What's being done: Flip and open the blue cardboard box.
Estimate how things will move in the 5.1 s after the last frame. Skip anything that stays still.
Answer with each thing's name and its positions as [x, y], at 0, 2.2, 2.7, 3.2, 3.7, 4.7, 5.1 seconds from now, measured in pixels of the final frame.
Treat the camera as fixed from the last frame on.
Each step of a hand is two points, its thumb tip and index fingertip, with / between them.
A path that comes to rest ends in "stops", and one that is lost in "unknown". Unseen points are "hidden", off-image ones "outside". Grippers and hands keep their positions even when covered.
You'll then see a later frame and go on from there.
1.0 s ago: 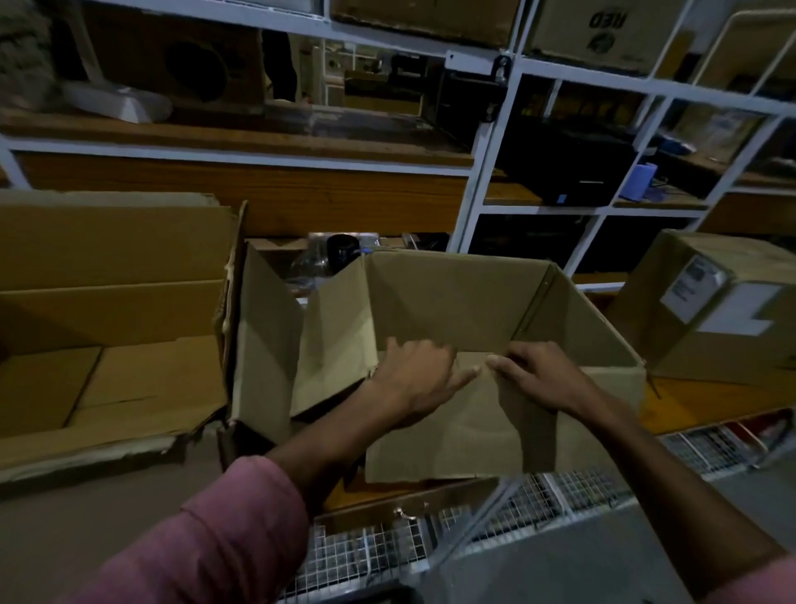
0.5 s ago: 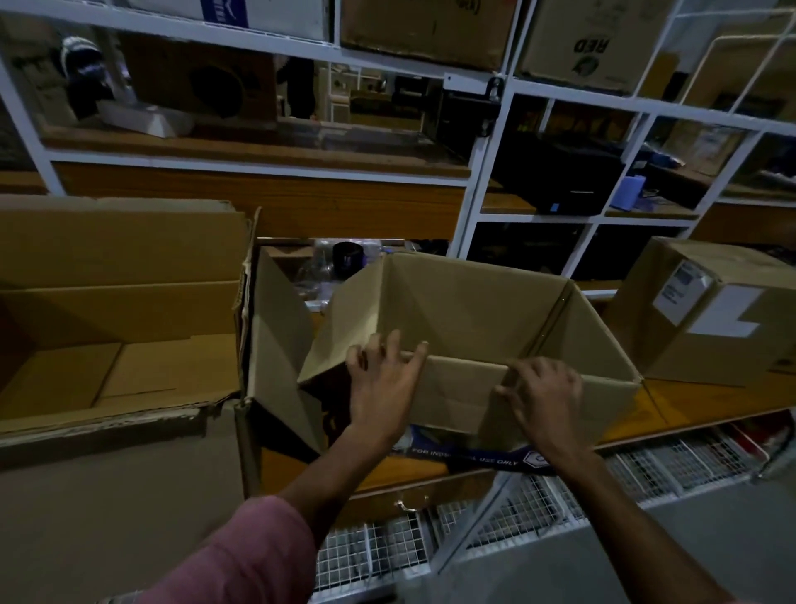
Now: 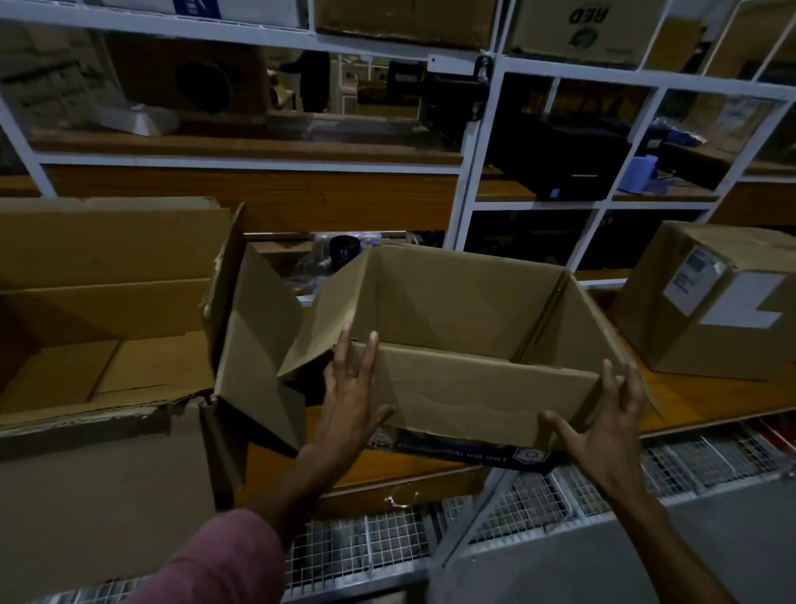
cardboard box with blue print: [466, 359] hidden [131, 236] [145, 274] [146, 304] [130, 300] [130, 300]

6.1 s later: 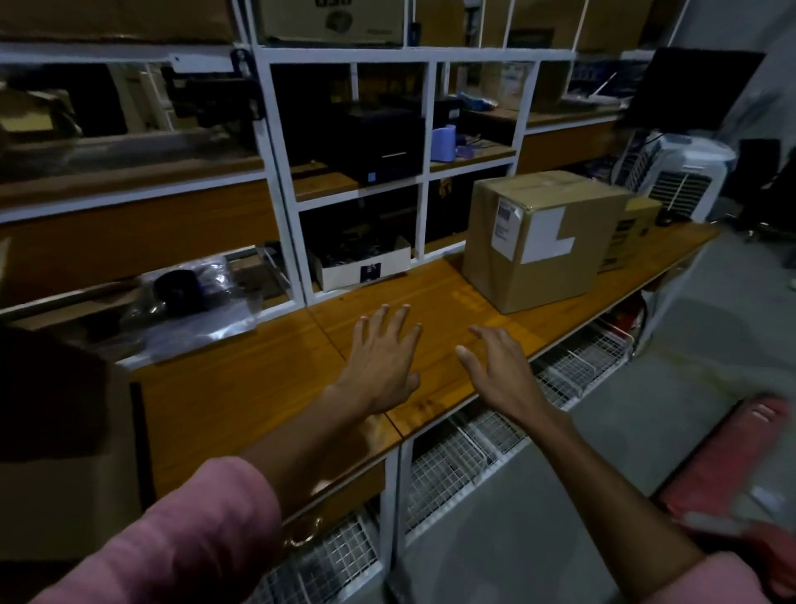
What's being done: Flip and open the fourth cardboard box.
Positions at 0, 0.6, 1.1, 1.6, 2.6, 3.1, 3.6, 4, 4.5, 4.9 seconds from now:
brown cardboard box with white labels: [542, 239] [542, 239] [549, 243] [528, 228] [425, 269] [371, 266] [332, 311] [323, 325] [323, 344] [320, 341]
left hand: [420, 371]/[420, 319] [450, 307]/[447, 268] [507, 261]/[502, 226] [513, 249]/[511, 212] [455, 238]/[432, 229] [382, 269]/[355, 271] [282, 263]/[265, 267] [235, 291]/[225, 293] [256, 289]/[242, 287] [270, 281]/[261, 271]
right hand: [458, 345]/[469, 329] [486, 268]/[492, 258] [520, 218]/[531, 203] [512, 226]/[511, 223] [490, 246]/[505, 229] [468, 214]/[464, 205] [367, 234]/[369, 239] [318, 273]/[334, 268] [366, 260]/[371, 261] [375, 260]/[373, 251]

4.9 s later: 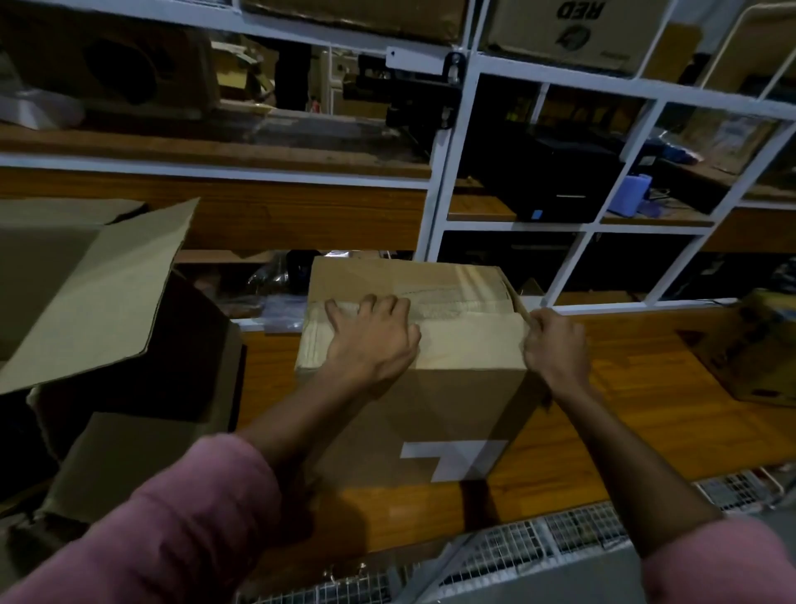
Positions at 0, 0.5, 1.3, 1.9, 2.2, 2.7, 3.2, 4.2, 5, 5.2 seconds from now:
brown cardboard box with white labels: [417, 367] [438, 387] [451, 399] [445, 406] [453, 417] [439, 395] [423, 388] [421, 392] [432, 406] [435, 404]
left hand: [416, 321]/[405, 300] [473, 256]/[460, 259] [464, 375]/[446, 363] [332, 359]/[325, 353] [329, 367]/[327, 351] [378, 328]/[384, 310] [358, 318]/[355, 268] [403, 383]/[385, 391] [381, 431]/[324, 346] [379, 444]/[319, 349]
right hand: [534, 328]/[533, 315] [499, 228]/[493, 252] [482, 406]/[468, 402] [467, 411]/[467, 409] [469, 390]/[471, 412] [415, 351]/[419, 300] [406, 290]/[410, 264] [448, 384]/[452, 393] [506, 442]/[566, 389] [504, 439]/[572, 387]

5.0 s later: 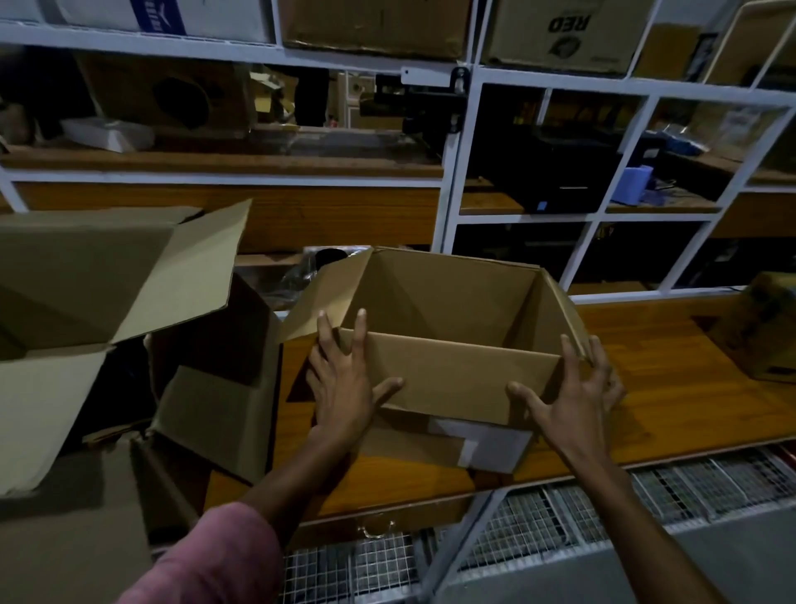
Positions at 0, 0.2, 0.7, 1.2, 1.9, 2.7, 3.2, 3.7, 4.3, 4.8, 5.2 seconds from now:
brown cardboard box with white labels: [448, 359] [451, 359] [454, 360] [449, 353] [461, 313] [356, 129] [235, 165] [118, 199] [157, 302] [144, 284] [144, 284]
left hand: [406, 381]/[358, 309] [405, 394]/[354, 311] [401, 395]/[361, 313] [393, 386]/[387, 311] [418, 331]/[415, 235] [199, 129]/outside unknown
right hand: [513, 389]/[564, 343] [511, 385]/[568, 340] [500, 399]/[556, 346] [504, 398]/[539, 327] [539, 343]/[587, 259] [460, 118]/outside unknown

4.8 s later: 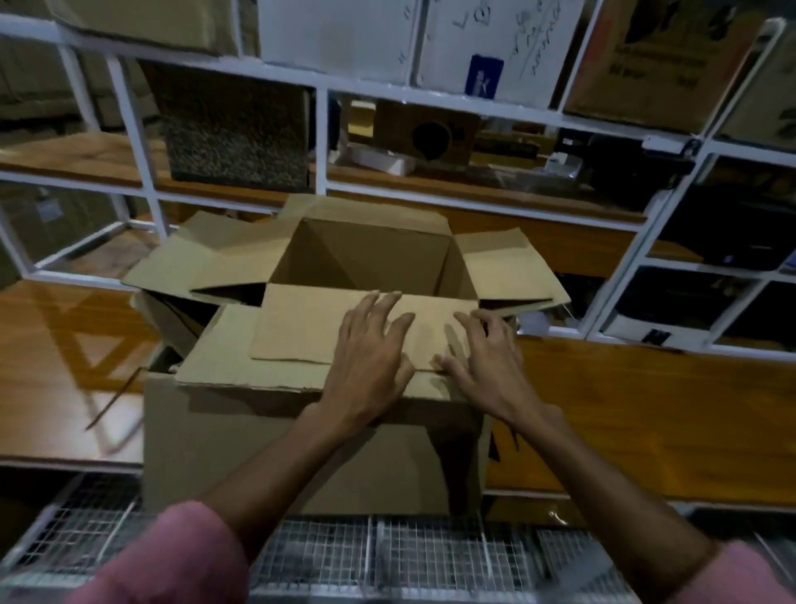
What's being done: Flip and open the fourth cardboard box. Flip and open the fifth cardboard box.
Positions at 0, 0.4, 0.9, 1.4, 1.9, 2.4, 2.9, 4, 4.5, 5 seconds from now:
left hand: [407, 359]/[408, 315] [555, 424]/[564, 367] [776, 481]/[789, 426] outside outside outside outside outside outside outside
right hand: [440, 352]/[458, 312] [590, 392]/[613, 370] outside outside outside outside outside outside outside outside

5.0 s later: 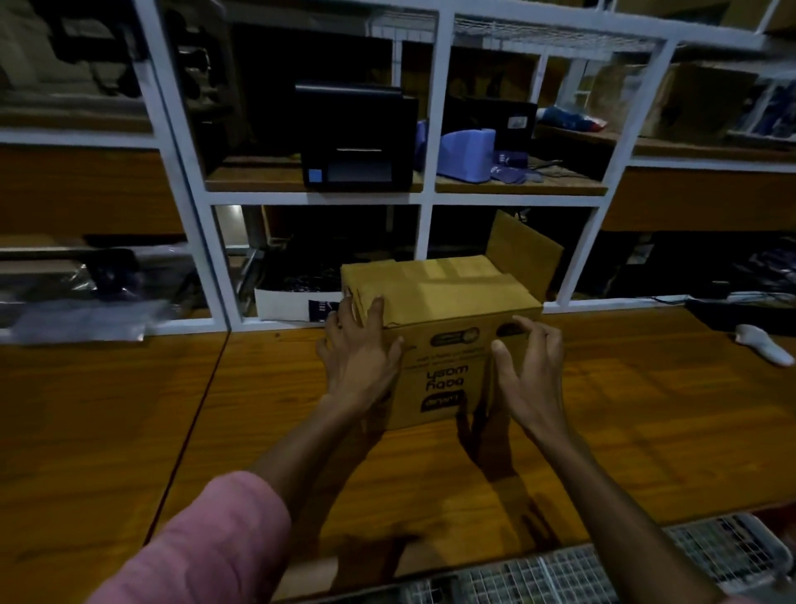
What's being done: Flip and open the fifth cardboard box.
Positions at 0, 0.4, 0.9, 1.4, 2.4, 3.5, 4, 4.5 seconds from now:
yellow baby wash cardboard box: [442, 339] [443, 337] [420, 343] [104, 433] outside outside outside outside
left hand: [401, 335]/[376, 296] [402, 318]/[379, 302] [363, 323]/[342, 308] outside outside outside outside outside
right hand: [498, 343]/[517, 319] [509, 303]/[533, 275] [461, 309]/[460, 299] [176, 374]/[192, 347] outside [33, 375]/[60, 401] [46, 381]/[68, 384] outside

